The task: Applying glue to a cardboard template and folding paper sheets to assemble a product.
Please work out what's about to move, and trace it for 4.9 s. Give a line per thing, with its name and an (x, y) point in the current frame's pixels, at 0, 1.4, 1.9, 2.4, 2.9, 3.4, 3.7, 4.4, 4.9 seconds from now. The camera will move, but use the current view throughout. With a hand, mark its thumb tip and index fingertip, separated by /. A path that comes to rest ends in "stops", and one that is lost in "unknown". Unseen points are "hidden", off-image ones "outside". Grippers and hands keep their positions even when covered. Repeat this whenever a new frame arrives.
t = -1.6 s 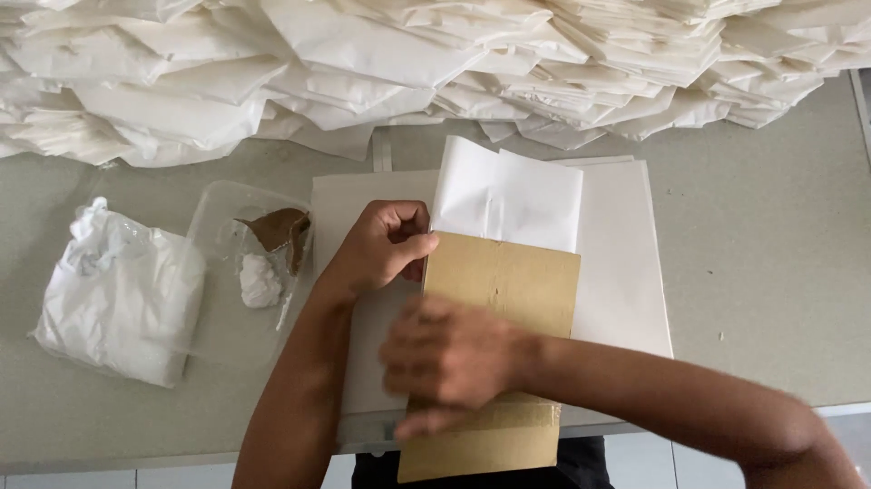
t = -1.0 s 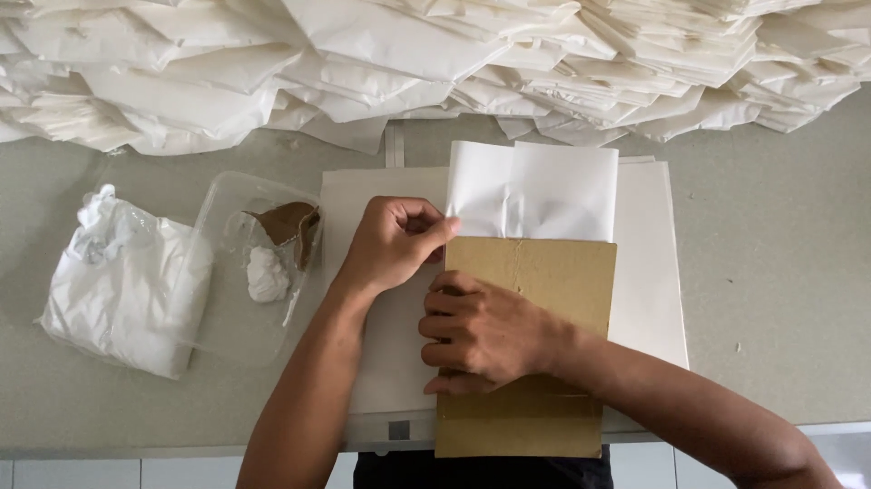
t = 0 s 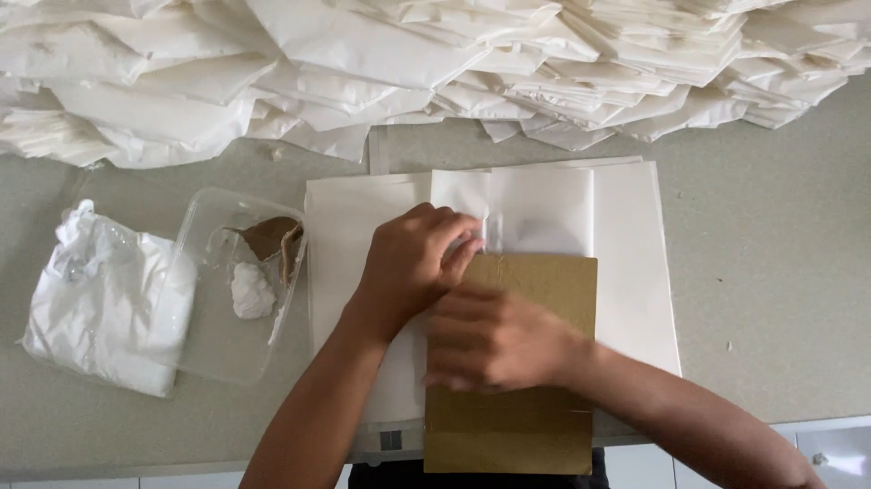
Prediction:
brown cardboard template: (510, 364) (478, 360) stops
folded white paper sheet: (514, 211) (460, 205) (458, 203) (460, 206) (465, 207) (467, 209) (465, 210) stops
left hand: (476, 243)/(478, 233) (509, 291)/(517, 279) (506, 292)/(517, 278) (519, 297)/(532, 271) stops
right hand: (419, 382)/(439, 358) (546, 223)/(570, 223) (542, 165)/(561, 172) (481, 184)/(474, 156) (472, 173)/(474, 168) (457, 184)/(458, 168) (448, 183)/(446, 172) (433, 181)/(436, 170) (435, 179)/(433, 173)

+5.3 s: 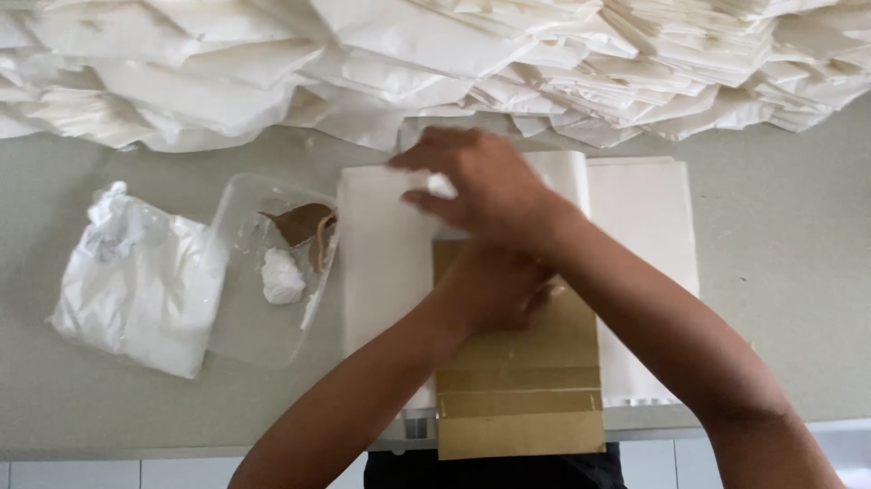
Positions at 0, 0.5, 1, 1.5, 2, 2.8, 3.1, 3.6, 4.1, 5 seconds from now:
folded white paper sheet: (555, 177) (520, 192) (517, 194) (534, 186) (512, 193) (528, 197) (529, 196) (531, 192) (520, 184) (509, 192)
cardboard glue spreader: (323, 242) (294, 242) (274, 250) (293, 200) (539, 133) (584, 110) (592, 108) (570, 122) (532, 158) (522, 160)
left hand: (549, 289)/(552, 265) (567, 273)/(570, 249) (578, 279)/(574, 264) (564, 284)/(553, 278) (566, 289)/(573, 263) (505, 175)/(493, 151) (499, 161)/(497, 166) (512, 212)/(519, 208) (564, 249)/(536, 210) (560, 260)/(537, 216)
right hand: (405, 199)/(395, 168) (289, 224)/(283, 229) (265, 235)/(261, 242) (312, 178)/(286, 171) (539, 140)/(554, 120) (603, 119)/(607, 107) (611, 115)/(624, 106) (574, 130)/(575, 121) (557, 156)/(545, 145) (544, 148)/(516, 163)

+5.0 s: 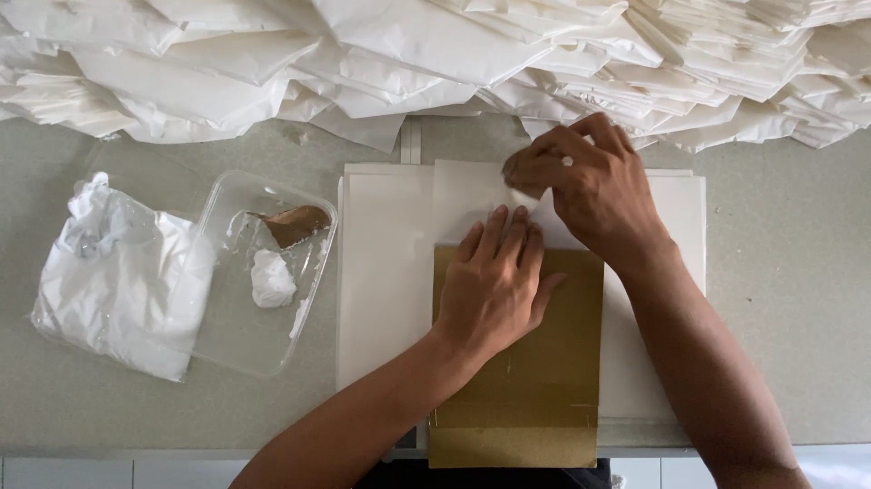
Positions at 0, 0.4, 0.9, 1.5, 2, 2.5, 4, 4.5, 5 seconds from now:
folded white paper sheet: (509, 201) (509, 202) (509, 201) (510, 199) (511, 200) (513, 201) (530, 205) (536, 191) (525, 209)
cardboard glue spreader: (524, 167) (525, 165) (535, 151) (538, 144) (524, 150) (526, 149) (577, 118) (405, 271) (304, 260)
left hand: (559, 275)/(537, 229) (560, 276)/(537, 228) (560, 279)/(538, 228) (560, 277)/(536, 229) (556, 278)/(537, 229) (559, 278)/(538, 231) (543, 246)/(511, 183) (456, 207)/(455, 221) (538, 241)/(495, 196)
right hand: (549, 158)/(518, 172) (553, 161)/(524, 179) (545, 165)/(536, 143) (526, 161)/(530, 150) (515, 166)/(520, 155) (526, 165)/(526, 154) (595, 127)/(585, 121) (460, 233)/(447, 240) (325, 256)/(306, 265)

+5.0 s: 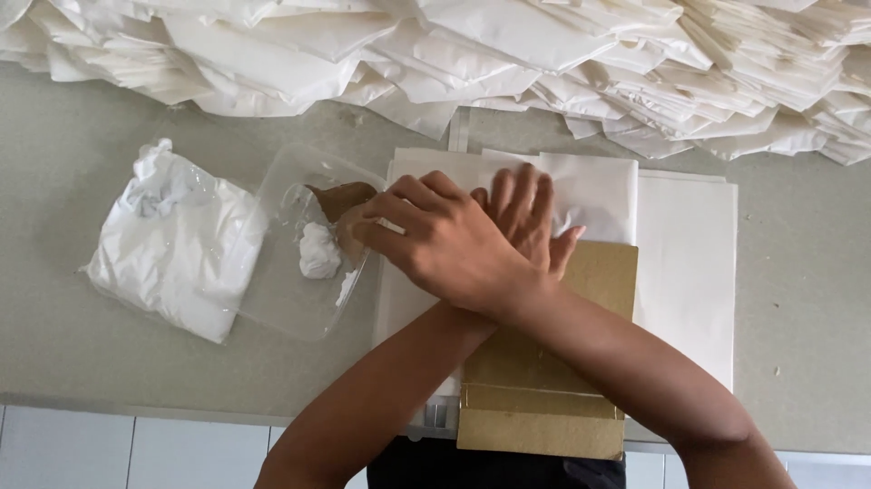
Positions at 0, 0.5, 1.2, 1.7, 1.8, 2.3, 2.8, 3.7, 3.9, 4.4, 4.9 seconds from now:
brown cardboard template: (548, 346) (548, 346) (548, 346) (548, 346) (548, 346) (546, 342) (548, 343) (546, 327) stops
folded white paper sheet: (569, 196) (560, 196) (563, 188) (561, 191) (561, 190) (563, 191) (566, 195) (568, 175) stops
left hand: (577, 229)/(542, 180) (549, 201)/(537, 207) (572, 219)/(560, 207) (570, 223)/(555, 208) (570, 223)/(554, 208) (562, 227)/(557, 219) (564, 234)/(561, 230) (596, 274)/(586, 268) stops
right hand: (381, 223)/(365, 229) (541, 148)/(553, 167) (578, 163)/(573, 157) (552, 164)/(553, 156) (547, 163)/(551, 160) (557, 161)/(561, 159) (567, 162)/(570, 166) (575, 142)/(579, 135) (573, 140)/(575, 134) (565, 163)/(575, 139) (556, 157)/(565, 155)

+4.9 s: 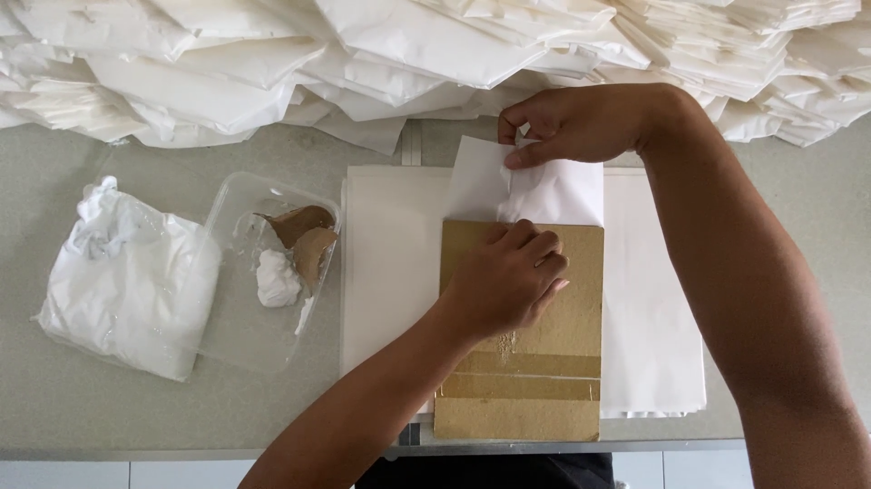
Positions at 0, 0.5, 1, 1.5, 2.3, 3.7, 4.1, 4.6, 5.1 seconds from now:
brown cardboard template: (520, 331) (520, 332) (522, 332) (520, 333) (521, 339) (516, 305) stops
folded white paper sheet: (525, 185) (525, 184) (526, 185) (518, 205) (518, 218) (514, 168) stops
left hand: (559, 280)/(551, 267) (558, 282)/(552, 267) (560, 282)/(552, 268) (553, 273)/(548, 273) (476, 236)/(459, 228) (461, 198)/(452, 194) (477, 204)/(480, 204) (503, 215)/(505, 210) (512, 215)/(508, 216)
right hand: (508, 165)/(518, 162) (502, 155)/(520, 165) (467, 151)/(507, 167) (463, 186)/(502, 201) (471, 201)/(519, 220) (568, 195)/(577, 187) (580, 198)/(580, 195) (575, 202)/(574, 199) (576, 200)/(576, 189)

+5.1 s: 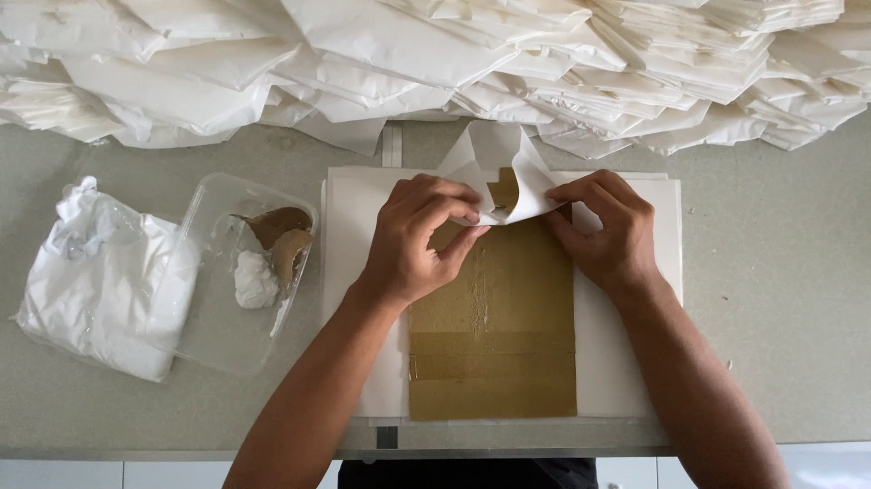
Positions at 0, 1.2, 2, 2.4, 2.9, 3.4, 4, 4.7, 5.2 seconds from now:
folded white paper sheet: (493, 177) (507, 175) (494, 175) (494, 186) (490, 196) (490, 202) stops
left hand: (484, 220)/(480, 221) (489, 236)/(493, 206) (455, 216)/(461, 187) (465, 216)/(466, 215) (475, 240)/(468, 252) (456, 263)/(471, 254) (434, 216)/(444, 210) (444, 234)/(455, 213) (432, 215)/(439, 208)
right hand: (555, 205)/(554, 193) (552, 203)/(551, 197) (555, 201)/(552, 201) (555, 200)/(554, 204) (555, 206)/(550, 210) (552, 220)/(544, 219) (559, 222)/(550, 226) (555, 217)/(546, 220) (559, 200)/(554, 200)

